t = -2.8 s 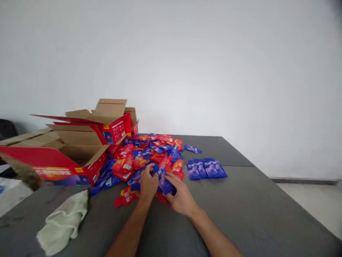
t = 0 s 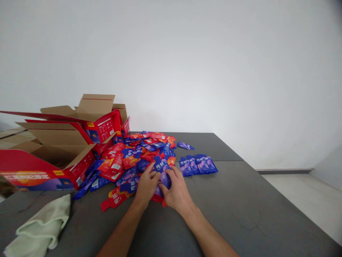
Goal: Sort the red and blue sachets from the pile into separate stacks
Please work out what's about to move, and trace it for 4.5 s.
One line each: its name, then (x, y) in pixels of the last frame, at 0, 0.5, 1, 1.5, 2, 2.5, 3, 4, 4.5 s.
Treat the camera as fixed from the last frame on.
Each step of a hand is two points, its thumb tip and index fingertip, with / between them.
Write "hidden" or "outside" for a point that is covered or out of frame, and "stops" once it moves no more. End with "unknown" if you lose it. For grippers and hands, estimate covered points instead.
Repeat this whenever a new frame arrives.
blue sachet: (162, 173) (196, 162) (197, 164) hidden hidden hidden hidden hidden hidden
blue sachet: hidden (167, 184) (168, 185) (165, 188) (168, 176) (163, 165) (164, 163) (177, 163) (191, 162)
left hand: (162, 173)/(156, 161) (165, 174)/(163, 166) (165, 189)/(171, 177) (165, 179)/(171, 176) (162, 172)/(164, 169) (159, 169)/(159, 170) (164, 174)/(161, 165) (167, 174)/(166, 167) (165, 176)/(169, 174)
right hand: (162, 185)/(164, 171) (194, 165)/(198, 160) (194, 168)/(197, 163) (169, 176)/(165, 173) (177, 166)/(174, 169) (167, 174)/(169, 182) (165, 176)/(166, 180) (176, 170)/(178, 164) (190, 165)/(193, 163)

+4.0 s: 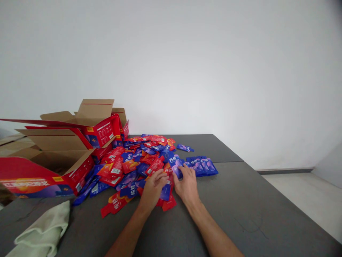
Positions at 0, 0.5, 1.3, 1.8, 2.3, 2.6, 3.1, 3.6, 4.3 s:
blue sachet: (177, 166) (191, 164) (190, 164) hidden hidden hidden hidden hidden hidden
blue sachet: (166, 192) (166, 192) (166, 192) (162, 179) (161, 186) (162, 190) (163, 199) (165, 197) (165, 181)
left hand: (167, 177)/(166, 170) (165, 180)/(169, 177) (157, 186)/(162, 178) (158, 178)/(157, 164) (158, 174)/(157, 181) (161, 175)/(159, 181) (166, 180)/(165, 186) (167, 180)/(166, 187) (166, 179)/(165, 184)
right hand: (176, 173)/(177, 167) (190, 168)/(193, 165) (187, 170)/(187, 166) (169, 177)/(167, 179) (165, 178)/(166, 179) (166, 177)/(165, 181) (166, 178)/(166, 182) (169, 175)/(169, 182) (171, 172)/(174, 170)

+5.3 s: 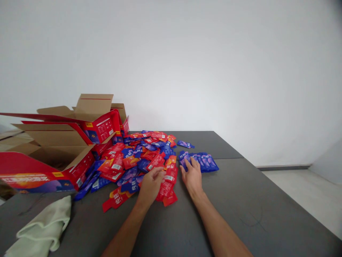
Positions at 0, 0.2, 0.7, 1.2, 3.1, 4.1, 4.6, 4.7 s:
blue sachet: hidden hidden hidden hidden (167, 159) (162, 169) (159, 176) (159, 176)
right hand: (182, 166)/(185, 159) (184, 168)/(185, 163) (187, 174)/(187, 164) (187, 173)/(187, 165) (176, 167)/(168, 169) (165, 180)/(167, 183) (163, 179)/(167, 186) (164, 176)/(167, 185)

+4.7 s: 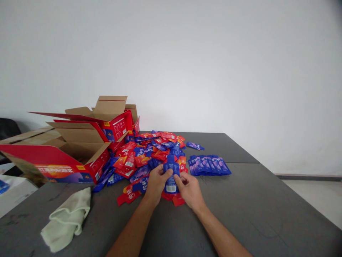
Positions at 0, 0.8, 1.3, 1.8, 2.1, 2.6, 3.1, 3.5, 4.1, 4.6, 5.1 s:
blue sachet: (171, 176) (171, 172) (185, 162) (216, 162) (215, 163) hidden hidden hidden hidden hidden hidden
blue sachet: (140, 186) (140, 186) (140, 186) (140, 186) (140, 186) (140, 186) (137, 187) (153, 173) (172, 176) (174, 181) (175, 174)
left hand: (173, 169)/(172, 169) (167, 165)/(171, 166) (172, 167)/(177, 165) (178, 178)/(179, 173) (175, 178)/(177, 173) (174, 179)/(178, 174) (154, 177)/(157, 170) (149, 174)/(152, 168) (167, 171)/(171, 168) (170, 173)/(173, 173) (172, 172)/(173, 173)
right hand: (176, 176)/(179, 185) (170, 187)/(171, 168) (186, 173)/(187, 162) (214, 167)/(217, 162) (214, 166)/(216, 163) (195, 168)/(194, 162) (168, 185)/(162, 178) (172, 186)/(164, 181) (178, 174)/(178, 179) (177, 175)/(175, 177) (182, 171)/(181, 176)

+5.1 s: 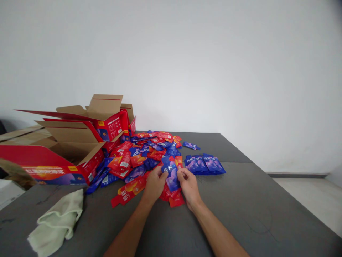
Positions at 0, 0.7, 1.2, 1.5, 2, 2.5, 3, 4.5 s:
blue sachet: (170, 173) (168, 179) (166, 179) (167, 176) (171, 168) (197, 160) (205, 163) hidden
left hand: (168, 172)/(169, 173) (165, 168)/(162, 175) (160, 164)/(160, 173) (162, 165)/(161, 173) (169, 171)/(169, 169) (168, 171)/(168, 166) (170, 179)/(172, 173) (161, 173)/(165, 168)
right hand: (177, 171)/(176, 176) (175, 173)/(176, 180) (170, 177)/(172, 185) (173, 174)/(175, 182) (168, 182)/(173, 168) (194, 165)/(201, 158) (200, 168)/(205, 162) (172, 150)/(172, 149)

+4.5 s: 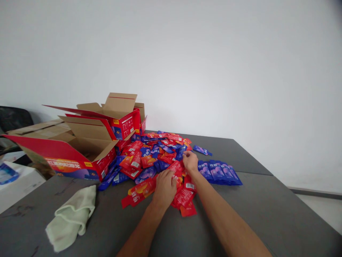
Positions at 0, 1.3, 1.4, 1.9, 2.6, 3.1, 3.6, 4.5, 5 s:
blue sachet: (181, 153) (175, 182) (172, 180) (181, 169) (190, 168) (216, 168) (215, 168) hidden hidden
left hand: (173, 178)/(177, 173) (172, 169)/(173, 175) (169, 167)/(171, 173) (181, 188)/(180, 179) (189, 178)/(186, 167) (211, 176)/(211, 168) (214, 180)/(212, 170) (219, 185)/(219, 171) (216, 184)/(218, 171)
right hand: (184, 154)/(184, 153) (180, 183)/(180, 185) (177, 186)/(177, 191) (184, 179)/(185, 184) (194, 182)/(193, 170) (220, 178)/(216, 170) (220, 181)/(217, 172) (223, 186)/(224, 170) (223, 185)/(223, 170)

